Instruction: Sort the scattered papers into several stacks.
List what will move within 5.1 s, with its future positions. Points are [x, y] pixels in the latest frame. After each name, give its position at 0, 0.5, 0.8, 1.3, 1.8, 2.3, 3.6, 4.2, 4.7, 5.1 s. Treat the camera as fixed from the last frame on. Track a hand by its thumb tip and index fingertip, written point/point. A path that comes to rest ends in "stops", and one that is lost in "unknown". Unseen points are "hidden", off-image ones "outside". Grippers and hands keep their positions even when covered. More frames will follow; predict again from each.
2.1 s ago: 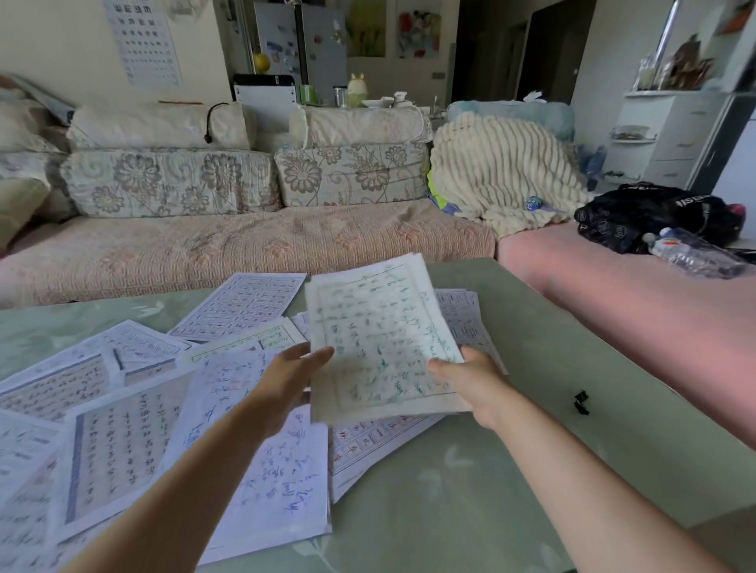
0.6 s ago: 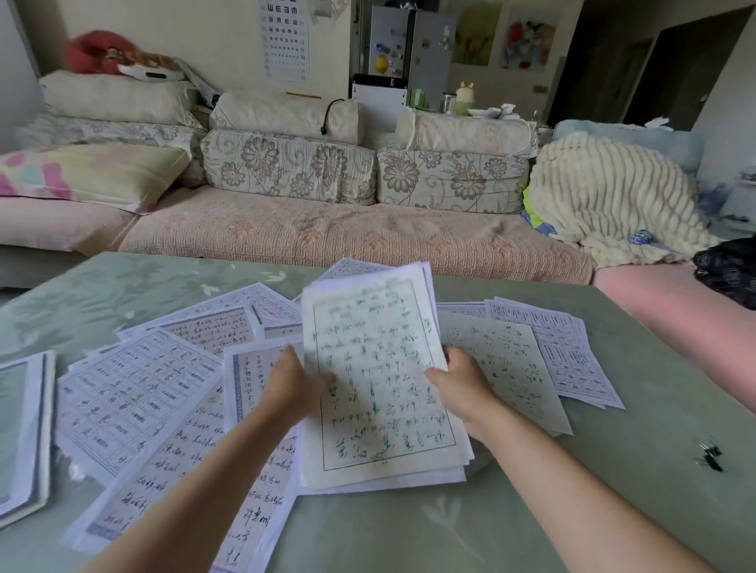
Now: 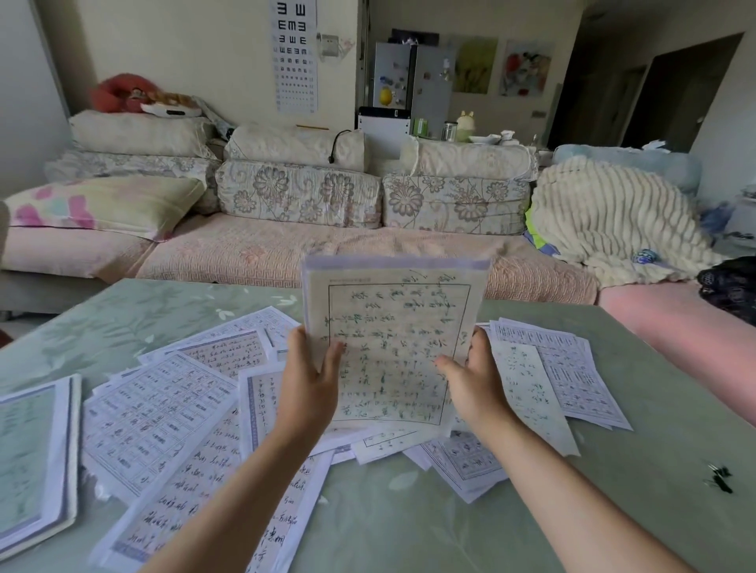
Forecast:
stack of papers with green handwriting on top: [390, 345] [382, 348] [385, 344] [387, 352] [390, 343] [374, 336] [4, 488] outside stops
purple-bordered sheet with neat handwriting: [263, 402] [263, 402] [263, 402] [263, 402] [263, 402] [263, 402] [263, 402] [263, 402] [310, 396] [327, 390]
left hand: [339, 341]/[329, 338] [343, 292]/[326, 278] [338, 235]/[331, 230] [361, 293]/[343, 272] [345, 328]/[341, 318] [325, 340]/[324, 347] outside [199, 403]/[200, 380] [294, 432]/[298, 417] [312, 406]/[306, 421]
right hand: [441, 354]/[449, 327] [433, 341]/[434, 313] [439, 337]/[440, 312] [453, 293]/[449, 292] [447, 342]/[447, 319] [434, 350]/[433, 343] [47, 452]/[76, 432] [245, 433]/[259, 393] [321, 438]/[331, 389] [384, 392]/[387, 365]

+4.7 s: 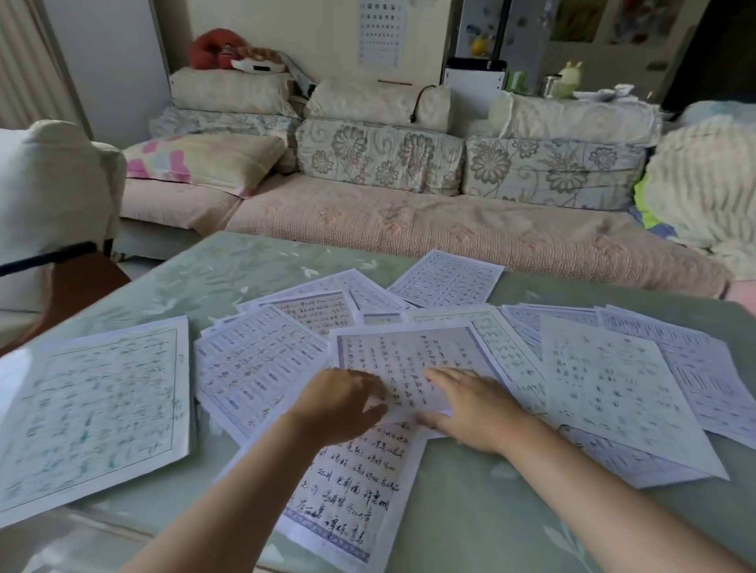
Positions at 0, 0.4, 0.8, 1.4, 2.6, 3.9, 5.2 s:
purple-bordered sheet with neat handwriting: [413, 366] [440, 364] [494, 406] [458, 382] [460, 383] [460, 384] [477, 381]
purple-bordered sheet with dark handwriting: hidden [381, 351] [381, 351] [373, 405] [393, 461] [429, 407] [473, 470]
left hand: [391, 400]/[392, 384] [414, 376]/[406, 390] [479, 382]/[469, 406] [410, 345]/[386, 327] [417, 374]/[382, 352] [406, 417]/[412, 418] [411, 352]/[407, 370]
right hand: [418, 410]/[425, 360] [491, 371]/[498, 343] [516, 411]/[513, 399] [478, 396]/[535, 358] [414, 472]/[430, 383] [522, 396]/[507, 424] [534, 408]/[513, 376]

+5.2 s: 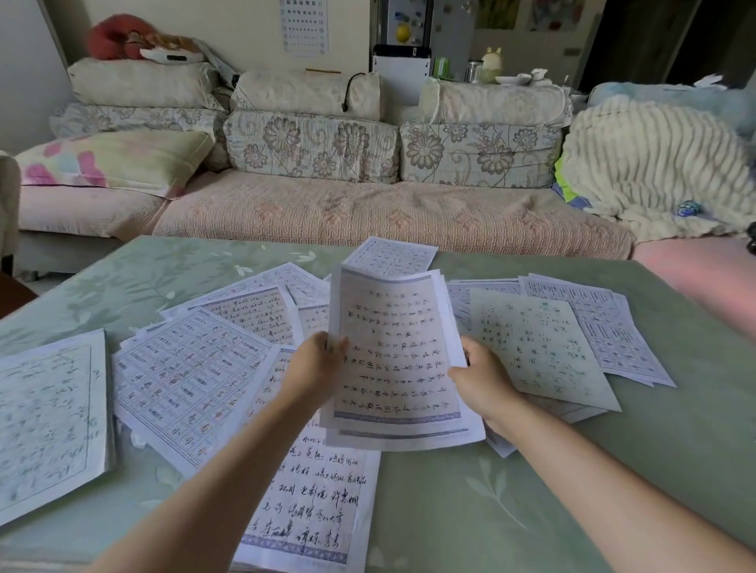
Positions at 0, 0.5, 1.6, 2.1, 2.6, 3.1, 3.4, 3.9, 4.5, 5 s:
purple-bordered sheet with neat handwriting: [396, 354] [427, 395] [427, 395] [427, 395] [427, 395] hidden hidden hidden hidden hidden
purple-bordered sheet with dark handwriting: [402, 438] [414, 458] hidden hidden hidden hidden hidden hidden hidden hidden
cream sheet with green characters: [537, 346] [537, 346] [530, 320] [463, 341] [409, 375] [403, 375] [403, 375] [403, 375] [441, 351] [468, 334]
purple-bordered sheet with bold black cursive: [313, 473] [313, 473] [313, 473] [313, 473] [313, 473] [292, 459] [294, 446] [272, 347] [407, 378] [404, 380]
left hand: [339, 336]/[337, 354] [389, 333]/[355, 314] [482, 309]/[471, 321] [414, 358]/[426, 333] [362, 385]/[334, 355] [263, 404]/[236, 400] [265, 397]/[260, 390] [228, 321]/[220, 318] [351, 365]/[336, 349] [356, 373]/[332, 342]
right hand: [457, 373]/[437, 347] [504, 370]/[509, 338] [588, 358]/[566, 344] [520, 371]/[526, 354] [463, 390]/[460, 345] [302, 459]/[304, 398] [301, 461]/[308, 388] [345, 336]/[339, 336] [455, 364]/[457, 368] [455, 372]/[459, 363]

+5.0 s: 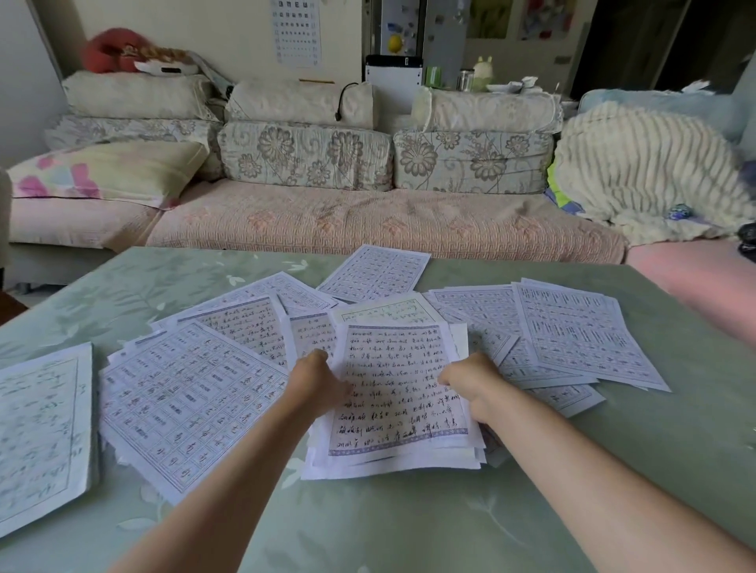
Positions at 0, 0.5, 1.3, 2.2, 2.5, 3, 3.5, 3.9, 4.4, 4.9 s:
cream sheet with green characters: [458, 343] [486, 220] hidden hidden hidden hidden hidden hidden hidden hidden
purple-bordered sheet with bold black cursive: [396, 390] [391, 289] [368, 308] [21, 457] [33, 453] [7, 456] stops
grid practice sheet with bold characters: [189, 399] [189, 399] [189, 399] [189, 399] [189, 399] [189, 399] [209, 368] [253, 359] [352, 376] [385, 369]
green-bordered handwriting sheet: [390, 313] [390, 313] [390, 313] [390, 313] [390, 313] [390, 313] [390, 313] [390, 313] [413, 330] [417, 319]
left hand: [347, 384]/[323, 353] [334, 287]/[331, 283] [301, 312]/[298, 319] outside outside [160, 385]/[147, 356] [209, 373]/[189, 341] [225, 377]/[192, 362] [365, 390]/[350, 347] [385, 376]/[368, 332]
right hand: [446, 381]/[450, 372] [450, 307]/[452, 286] [431, 310]/[430, 308] [45, 411]/[83, 375] [53, 411]/[88, 381] [194, 377]/[243, 337] [256, 352]/[269, 351] [304, 355]/[316, 352] [413, 335]/[437, 320] [418, 346]/[429, 328]

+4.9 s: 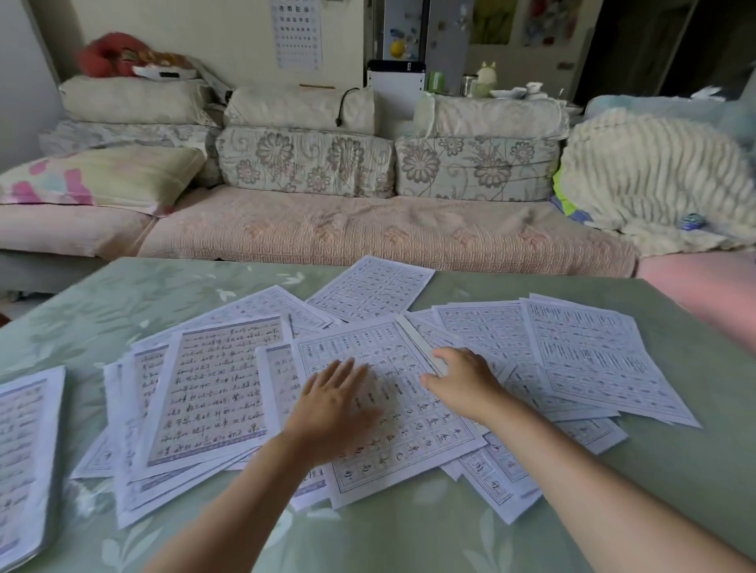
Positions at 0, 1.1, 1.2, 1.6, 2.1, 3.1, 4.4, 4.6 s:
grid practice sheet with bold characters: [384, 402] [380, 404] [381, 405] [347, 409] [346, 328] [361, 482] [366, 536] [366, 536]
grid practice sheet: [472, 331] [472, 331] [472, 331] [472, 331] [472, 331] [472, 331] [503, 335] [462, 374]
pair of grid practice sheets: hidden [441, 366] [441, 366] [441, 366] [441, 366] [441, 366] [441, 366] [460, 366]
left hand: [384, 409]/[366, 357] [299, 380]/[294, 386] [302, 388]/[300, 388] [280, 384]/[274, 364] [276, 321]/[275, 299] [289, 436]/[273, 427] [417, 330]/[400, 336] [403, 366]/[395, 368]
right hand: [421, 373]/[433, 351] [419, 393]/[413, 379] [420, 393]/[412, 380] [387, 395]/[381, 382] [404, 337]/[404, 305] [419, 437]/[432, 445] [534, 353]/[532, 354] [494, 374]/[490, 373]

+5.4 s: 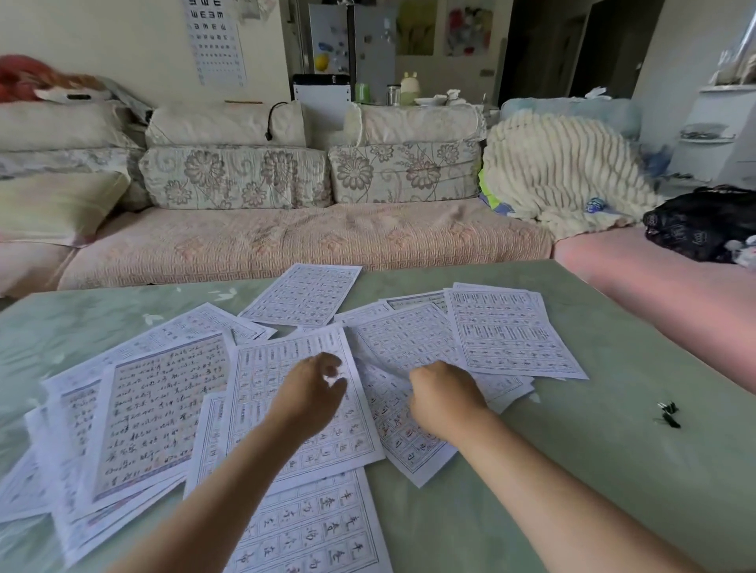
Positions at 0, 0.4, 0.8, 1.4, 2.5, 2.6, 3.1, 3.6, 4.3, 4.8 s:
grid practice sheet: [295, 402] [295, 402] [295, 402] [274, 495] hidden hidden hidden hidden hidden hidden
pair of grid practice sheets: [408, 343] [398, 332] [337, 370] [279, 400] [283, 396] [283, 396] [283, 396] [283, 396] hidden hidden
grid practice sheets with dense text columns: [508, 332] [508, 332] [508, 332] [508, 332] [516, 325] [515, 324] [483, 307] [368, 332] [275, 416] [263, 375]
left hand: [343, 374]/[340, 358] [361, 342]/[365, 355] [313, 386]/[313, 368] [232, 411]/[215, 372] [456, 337]/[448, 332] [457, 333]/[448, 332] [426, 331]/[436, 327] [304, 361]/[310, 341] [251, 439]/[218, 401] [230, 381]/[178, 358]
right hand: [415, 390]/[421, 390] [397, 372]/[388, 364] [375, 369]/[375, 356] [338, 384]/[334, 381] [484, 369]/[494, 340] [484, 367]/[491, 341] [475, 340]/[479, 326] [416, 349]/[420, 323] [341, 388]/[339, 385] [321, 352]/[312, 351]

